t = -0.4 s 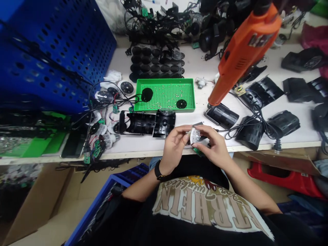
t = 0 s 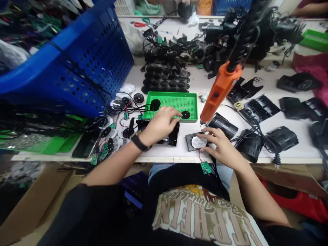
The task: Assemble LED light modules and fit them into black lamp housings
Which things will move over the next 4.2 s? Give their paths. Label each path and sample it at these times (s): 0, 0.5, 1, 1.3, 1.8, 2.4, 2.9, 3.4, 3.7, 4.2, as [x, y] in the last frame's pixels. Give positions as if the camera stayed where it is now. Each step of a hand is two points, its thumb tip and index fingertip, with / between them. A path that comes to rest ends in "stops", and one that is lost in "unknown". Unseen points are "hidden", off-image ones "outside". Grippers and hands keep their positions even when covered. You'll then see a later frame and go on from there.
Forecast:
black perforated disc: [186, 115] [186, 114] [186, 114] [186, 111] [207, 159] [202, 149] [194, 141] [198, 142] stops
left hand: [179, 119]/[182, 117] [189, 118]/[186, 111] [187, 117]/[186, 110] [188, 114]/[182, 105] [209, 164]/[203, 155] [205, 157]/[205, 142] [199, 148]/[194, 134] [201, 148]/[199, 134] [203, 150]/[203, 135] [202, 148]/[202, 135]
right hand: [201, 147]/[197, 135] [221, 145]/[221, 134] [219, 142]/[218, 135] [220, 142]/[220, 136] [207, 161]/[205, 156] [212, 144]/[213, 142] [197, 147]/[194, 135] [200, 148]/[198, 136] [209, 149]/[210, 126] unknown

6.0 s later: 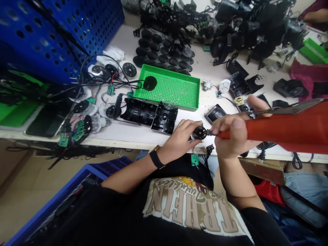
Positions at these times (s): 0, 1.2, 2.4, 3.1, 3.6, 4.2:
white LED module with wired circuit board: [197, 134] [193, 144] [219, 126] [184, 131] [184, 129] [183, 127]
black perforated disc: [200, 132] [193, 138] [222, 113] hidden hidden hidden
orange electric screwdriver: [279, 128] [215, 21] stops
black housing half with clear lens: [165, 118] [165, 118] [172, 127] [184, 136] [182, 135] [181, 133]
left hand: [201, 140]/[204, 124] [190, 146]/[189, 136] [165, 122]/[168, 114] [174, 118]/[185, 116] [171, 115]/[184, 120] [172, 115]/[185, 119]
right hand: [234, 117]/[216, 102] [202, 149]/[198, 151] [221, 132]/[227, 131] [196, 128]/[197, 132] [194, 125]/[195, 129] [192, 123]/[193, 127]

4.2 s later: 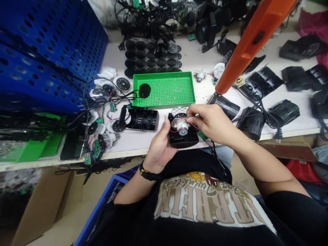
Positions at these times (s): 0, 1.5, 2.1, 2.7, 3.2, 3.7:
white LED module with wired circuit board: [181, 125] [184, 132] [185, 130] [181, 130] [184, 131] [182, 139]
black housing half with clear lens: [182, 131] [185, 133] [185, 129] [182, 130] [185, 131] [183, 139]
left hand: [169, 116]/[182, 117] [174, 120]/[179, 111] [181, 120]/[178, 109] [174, 120]/[176, 109] [178, 119]/[181, 112] [175, 126]/[180, 120]
right hand: [190, 118]/[191, 122] [200, 132]/[192, 134] [201, 124]/[194, 130] [200, 125]/[196, 124] [199, 126]/[193, 126] [192, 135]/[192, 136]

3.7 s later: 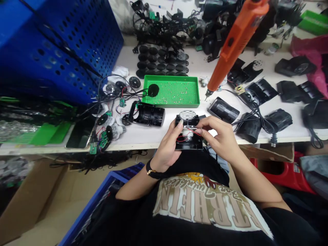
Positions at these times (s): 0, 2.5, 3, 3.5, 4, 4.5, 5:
left hand: [183, 121]/[187, 116] [176, 118]/[194, 120] [177, 114]/[189, 113] [173, 116]/[193, 115] [172, 114]/[194, 114] [174, 115]/[195, 117] [179, 117]/[194, 119]

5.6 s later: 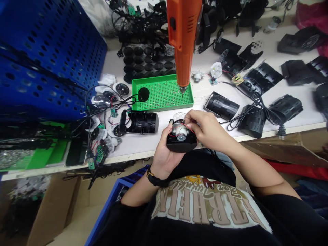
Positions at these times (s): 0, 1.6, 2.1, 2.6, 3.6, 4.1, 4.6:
white LED module with wired circuit board: [180, 132] [180, 132] [180, 131] [177, 129] [182, 140] stops
left hand: [171, 124]/[180, 123] [172, 122]/[182, 121] [169, 122]/[186, 119] [165, 120]/[183, 117] [179, 142]/[172, 114] [176, 140]/[173, 116] unknown

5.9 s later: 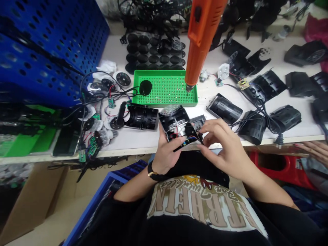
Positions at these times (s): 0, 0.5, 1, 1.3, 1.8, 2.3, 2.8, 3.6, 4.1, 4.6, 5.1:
white LED module with wired circuit board: [177, 129] [183, 130] [180, 129] [178, 129] [178, 119] [185, 127] [182, 123] hidden hidden hidden hidden
black housing half with clear lens: [178, 128] [180, 128] [177, 126] [176, 125] [179, 119] [183, 125] [182, 123] [180, 129] [179, 130] [178, 127] [177, 128]
black housing cover with bracket: [225, 109] [225, 109] [225, 109] [225, 109] [224, 109] [207, 117] [233, 110] [193, 128] [194, 127] [191, 122] [190, 123]
left hand: [188, 136]/[170, 110] [196, 137]/[158, 111] unknown
right hand: [199, 146]/[197, 138] [200, 138]/[194, 134] [199, 141]/[191, 133] [202, 141]/[190, 132] [223, 117]/[235, 97] [204, 137]/[225, 109] [237, 125]/[226, 113] [192, 146]/[205, 112] [193, 144]/[204, 111] [196, 142]/[202, 110] [191, 146]/[202, 110]

